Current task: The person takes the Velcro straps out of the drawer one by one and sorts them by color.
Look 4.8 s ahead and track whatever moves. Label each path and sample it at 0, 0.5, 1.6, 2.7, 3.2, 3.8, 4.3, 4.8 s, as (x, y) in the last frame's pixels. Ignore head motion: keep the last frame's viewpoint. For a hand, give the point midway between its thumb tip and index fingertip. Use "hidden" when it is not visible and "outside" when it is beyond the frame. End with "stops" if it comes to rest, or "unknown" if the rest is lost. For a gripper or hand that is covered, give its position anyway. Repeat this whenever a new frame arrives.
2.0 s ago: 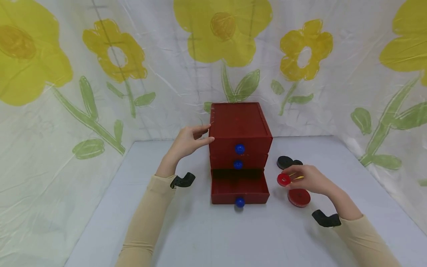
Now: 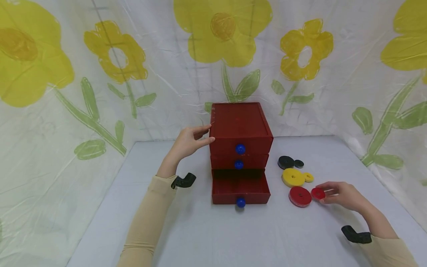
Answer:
right hand: (316, 195) (314, 197) (308, 186) (263, 194) (251, 202) (243, 208) (238, 206) (237, 198)

